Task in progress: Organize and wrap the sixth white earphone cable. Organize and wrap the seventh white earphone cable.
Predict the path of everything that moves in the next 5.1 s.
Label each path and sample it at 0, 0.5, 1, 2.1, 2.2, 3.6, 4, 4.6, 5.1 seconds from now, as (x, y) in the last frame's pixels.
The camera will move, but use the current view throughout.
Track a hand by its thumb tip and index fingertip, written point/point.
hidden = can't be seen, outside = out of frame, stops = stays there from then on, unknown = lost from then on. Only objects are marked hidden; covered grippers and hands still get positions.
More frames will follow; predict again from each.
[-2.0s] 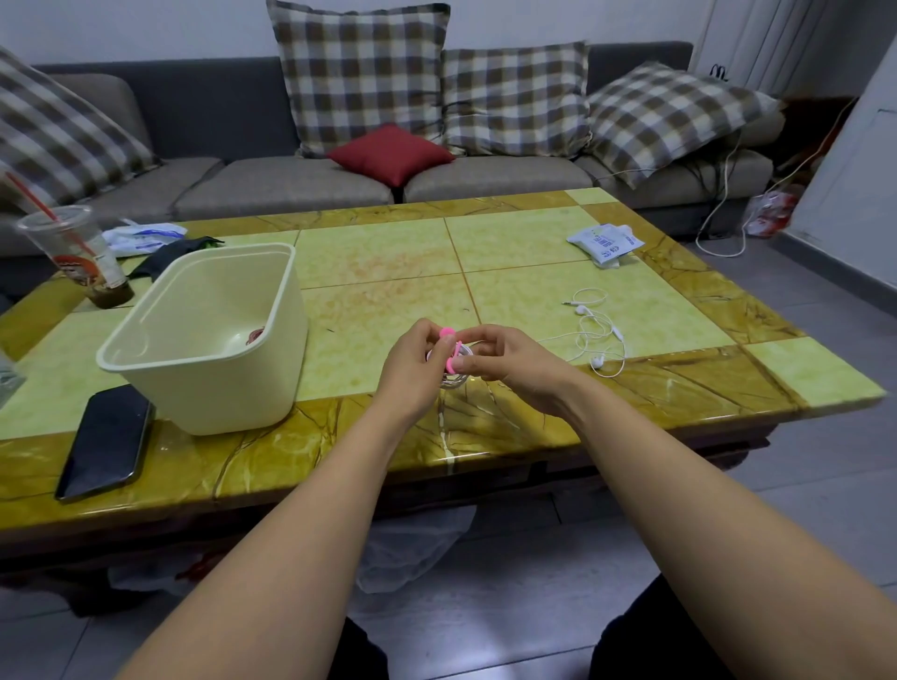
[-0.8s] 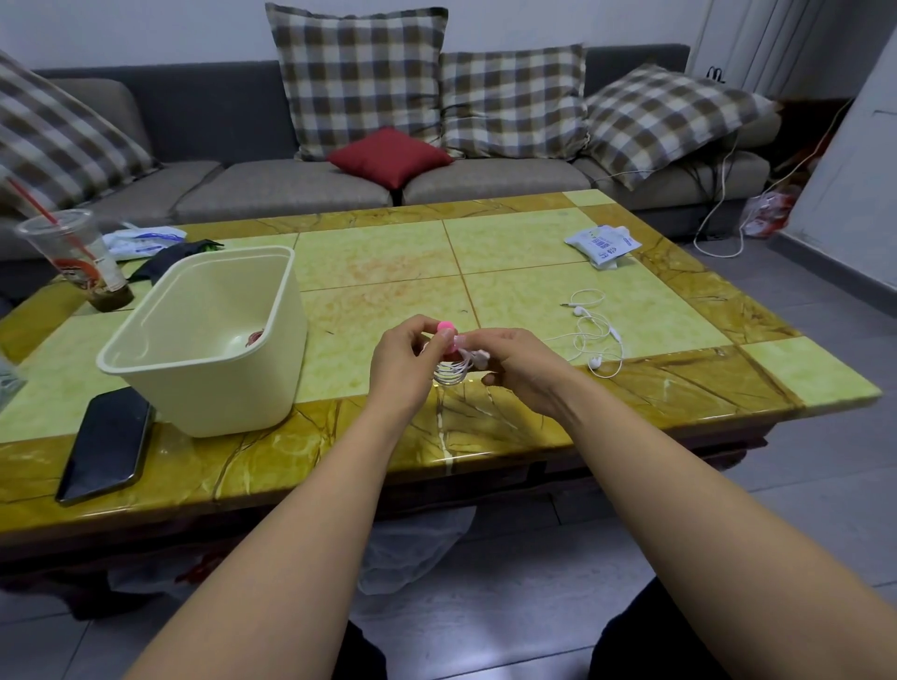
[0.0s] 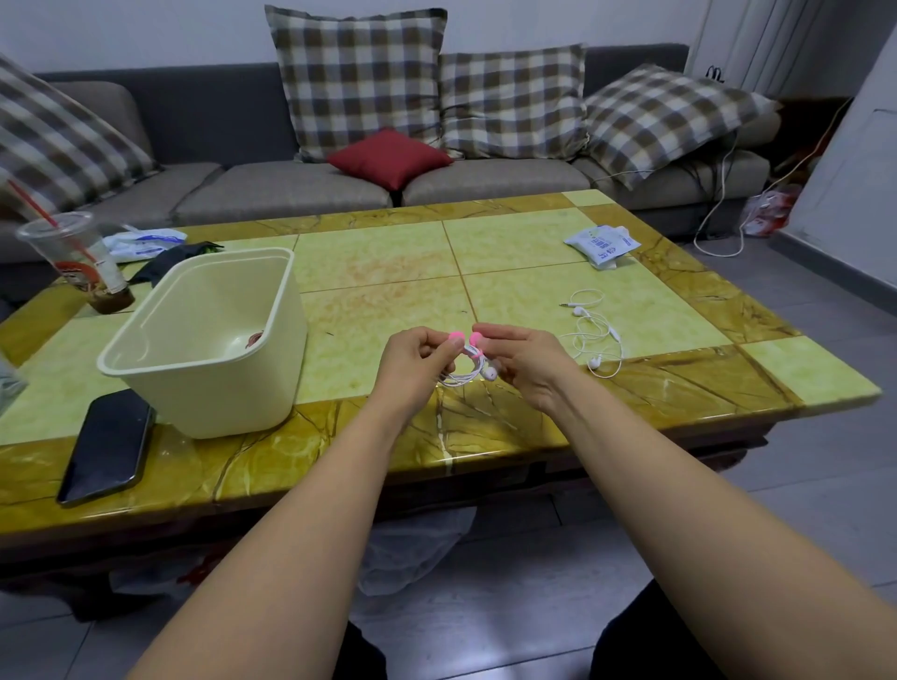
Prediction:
white wired earphones: (464, 367) (458, 372) (464, 365) (443, 364) (435, 355) (248, 340) hidden hidden hidden
pink cable tie: (464, 339) (457, 346) (462, 340) (429, 334) (422, 326) hidden hidden hidden hidden
pink cable tie: hidden hidden hidden hidden hidden hidden (519, 347) (449, 355) (446, 360)
left hand: (459, 335)/(458, 349) (455, 335)/(458, 354) (455, 330)/(463, 343) (436, 342)/(433, 351) (421, 347)/(422, 360) (425, 347)/(434, 347) (511, 349)/(521, 336) (444, 353)/(436, 335) (496, 347)/(509, 363)
right hand: (472, 347)/(469, 333) (462, 348)/(460, 336) (462, 332)/(463, 318) (443, 356)/(442, 357) (432, 342)/(433, 346) (491, 349)/(482, 347) (541, 379)/(536, 369) (544, 344)/(536, 360) (495, 384)/(500, 401)

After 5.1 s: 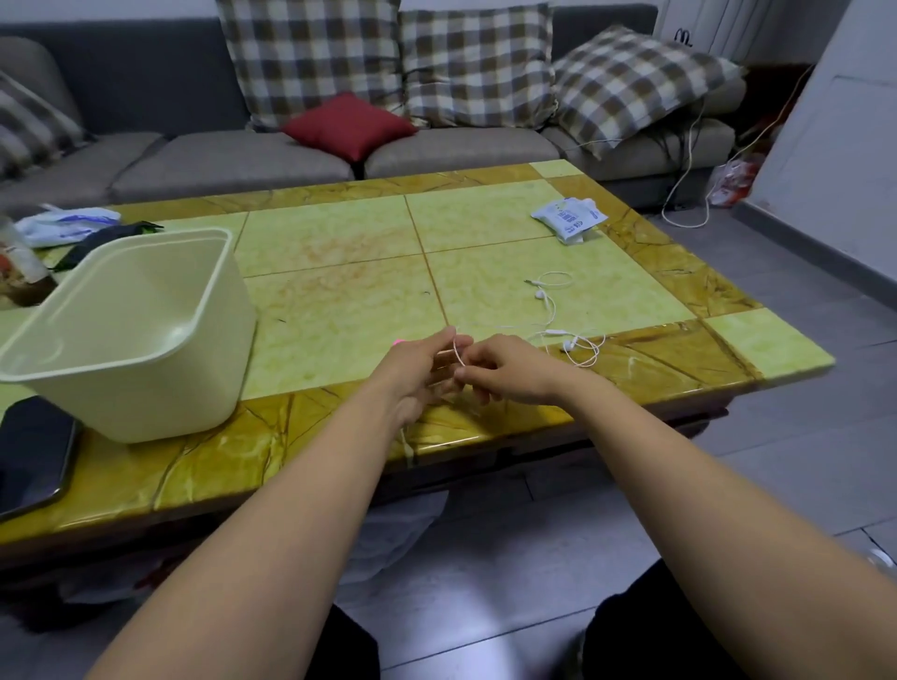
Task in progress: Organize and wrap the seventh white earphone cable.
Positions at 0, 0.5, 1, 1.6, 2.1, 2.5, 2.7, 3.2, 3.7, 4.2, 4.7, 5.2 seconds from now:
white wired earphones: (555, 331) (508, 318) (513, 327) (509, 318) (505, 343) (459, 362) (469, 369) (478, 373) (485, 383) (472, 337) (485, 333) (468, 347)
left hand: (457, 332)/(471, 348) (416, 323)/(418, 332) (485, 337)/(498, 365) (457, 305)/(480, 357) (488, 334)/(505, 340) (374, 299)/(396, 310) (378, 304)/(387, 309) (397, 310)/(435, 327) (425, 307)/(441, 327) (492, 369)/(499, 391) (477, 327)/(489, 359) (468, 336)/(473, 367)
right hand: (457, 371)/(462, 388) (508, 338)/(503, 364) (493, 351)/(494, 369) (502, 333)/(507, 363) (495, 358)/(503, 382) (514, 363)/(515, 372) (531, 330)/(527, 346) (539, 280)/(525, 289) (502, 331)/(513, 295) (504, 331)/(505, 356) (553, 300)/(544, 320) (492, 324)/(488, 345)

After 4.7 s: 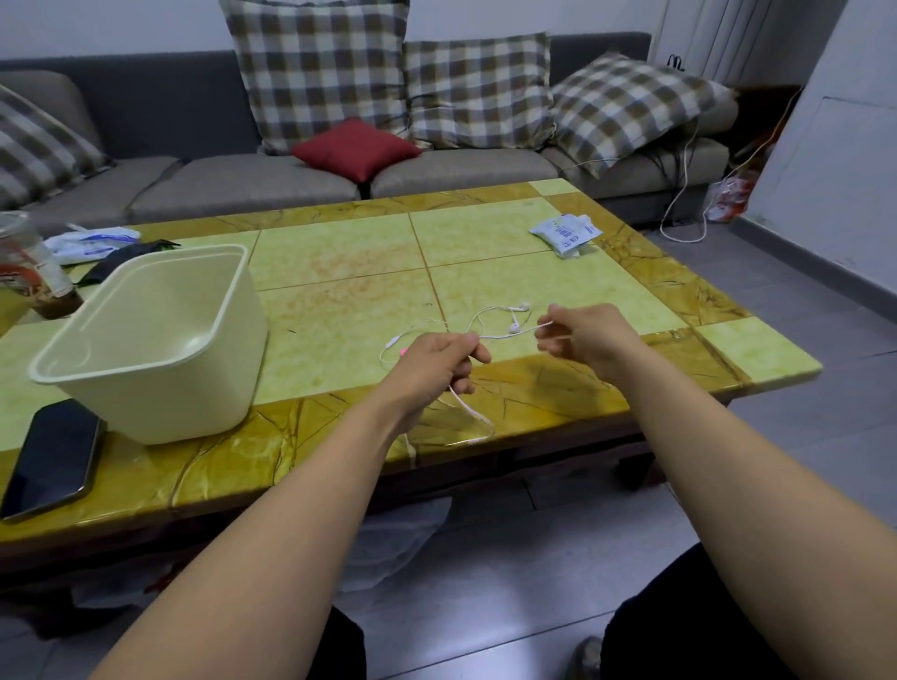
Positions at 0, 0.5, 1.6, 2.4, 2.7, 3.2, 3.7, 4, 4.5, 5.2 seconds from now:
white wired earphones: (484, 339) (467, 352) (456, 350) (459, 360) (466, 337) (460, 347) (444, 334) (440, 341) (388, 333) (375, 330)
left hand: (475, 332)/(487, 362) (467, 341)/(472, 370) (448, 326)/(467, 335) (440, 330)/(455, 341) (464, 331)/(488, 352) (449, 333)/(461, 354) (407, 295)/(432, 295) (425, 337)/(429, 366) (356, 305)/(380, 305) (344, 309)/(365, 312)
right hand: (548, 308)/(540, 327) (489, 330)/(486, 350) (453, 367)/(450, 387) (461, 356)/(461, 378) (483, 316)/(479, 335) (467, 342)/(468, 365) (449, 352)/(442, 371) (440, 345)/(438, 366) (400, 357)/(392, 375) (416, 330)/(412, 349)

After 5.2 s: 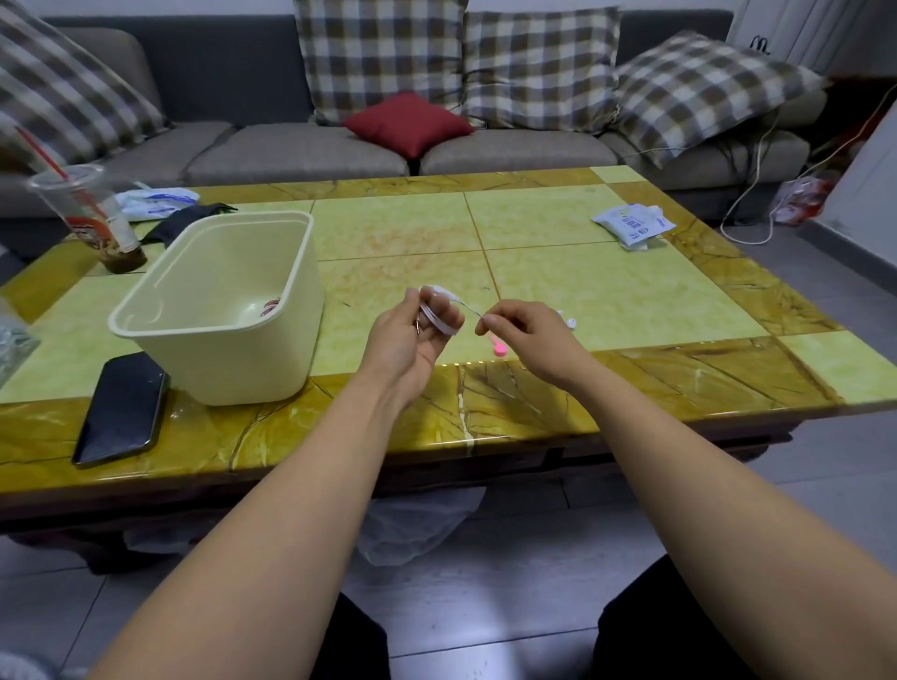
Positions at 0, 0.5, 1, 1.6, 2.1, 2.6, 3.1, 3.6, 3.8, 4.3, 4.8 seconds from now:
white wired earphones: (443, 311) (490, 345) (466, 338) (491, 347) (486, 344) (478, 337) (482, 385) (468, 371) (455, 357) (452, 358) (474, 344)
pink cable tie: (499, 345) (499, 345) (499, 345) (499, 345) (499, 345) (499, 345) (499, 345) (499, 345) (499, 345) (485, 317) (513, 320)
left hand: (413, 287)/(437, 292) (476, 331)/(487, 354) (457, 299)/(479, 318) (480, 315)/(492, 346) (476, 314)/(497, 347) (458, 304)/(475, 326) (485, 337)/(486, 388) (468, 341)/(469, 369) (447, 331)/(450, 355) (435, 338)/(443, 352) (500, 326)/(494, 349)
right hand: (484, 315)/(477, 334) (504, 327)/(502, 347) (477, 360)/(472, 378) (497, 335)/(486, 337) (486, 336)/(480, 350) (487, 321)/(483, 356) (489, 359)/(498, 387) (484, 342)/(480, 366) (497, 322)/(500, 317) (488, 335)/(486, 336) (496, 339)/(492, 340)

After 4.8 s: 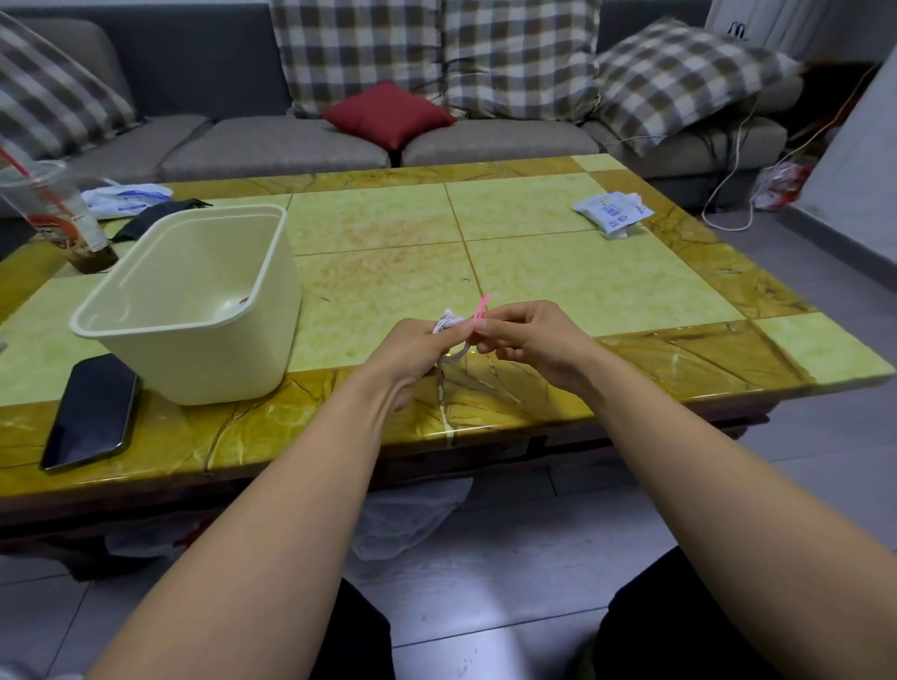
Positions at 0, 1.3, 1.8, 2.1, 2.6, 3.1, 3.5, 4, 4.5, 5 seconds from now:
white wired earphones: (451, 335) (496, 365) (489, 371) (484, 366) (483, 359) (475, 365) (480, 368) (482, 372) (466, 356) (470, 344)
pink cable tie: (481, 308) (499, 324) (489, 352) (482, 369) (495, 337) (488, 336) (481, 338) (480, 338) (462, 329) (477, 324)
left hand: (476, 316)/(472, 340) (483, 339)/(481, 372) (485, 338)/(478, 361) (479, 330)/(470, 366) (481, 325)/(485, 332) (502, 335)/(486, 345) (491, 331)/(481, 345) (491, 332)/(476, 351) (455, 303)/(458, 333) (464, 293)/(468, 315)
right hand: (472, 330)/(469, 330) (498, 320)/(500, 317) (488, 375)/(482, 368) (489, 371)/(492, 381) (485, 352)/(494, 363) (484, 366)/(473, 377) (511, 361)/(481, 378) (491, 333)/(491, 328) (468, 332)/(466, 323) (463, 338)/(480, 313)

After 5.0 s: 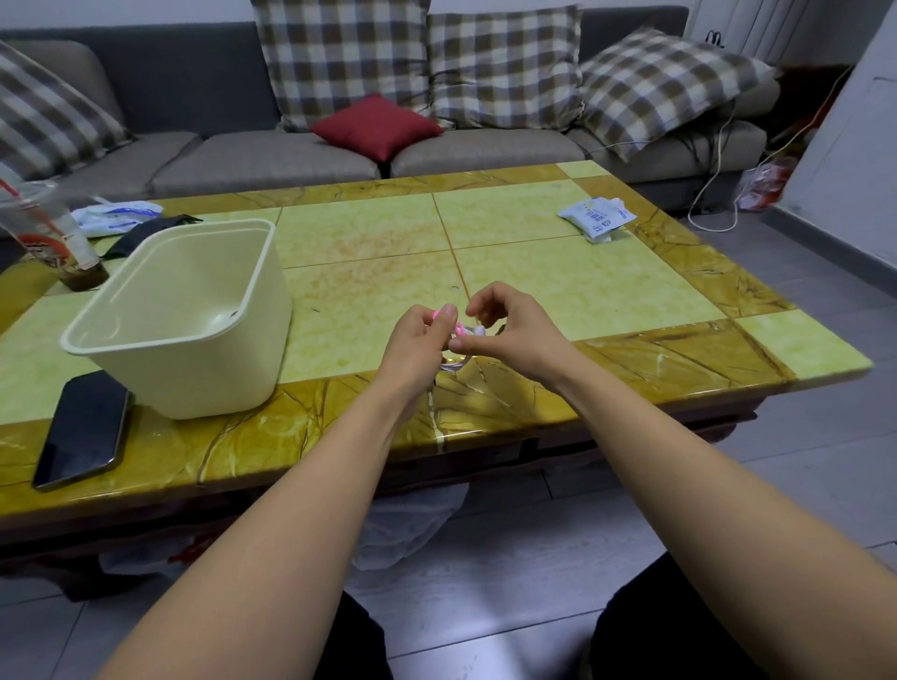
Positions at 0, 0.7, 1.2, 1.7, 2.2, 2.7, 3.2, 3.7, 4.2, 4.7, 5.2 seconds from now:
white wired earphones: (457, 351) (468, 348) (458, 357) (460, 362) (453, 365) (448, 359) (449, 367) (450, 363) (439, 349) (445, 348) (389, 345)
pink cable tie: (461, 331) (461, 324) (451, 327) (452, 330) (447, 333) (454, 336) (448, 348) (461, 343) (458, 338) (462, 339) (416, 332)
left hand: (450, 301)/(454, 322) (473, 312)/(464, 330) (466, 317)/(455, 336) (464, 322)/(459, 341) (459, 330)/(455, 338) (470, 341)/(458, 346) (468, 365)/(453, 361) (471, 357)/(454, 354) (462, 346)/(452, 352) (466, 346)/(464, 356) (404, 342)/(412, 353)
right hand: (449, 344)/(466, 320) (457, 342)/(453, 337) (472, 344)/(462, 356) (466, 345)/(468, 357) (460, 337)/(468, 345) (470, 332)/(469, 337) (444, 349)/(461, 355) (461, 343)/(466, 346) (462, 336)/(458, 340) (462, 326)/(463, 340) (426, 325)/(412, 337)

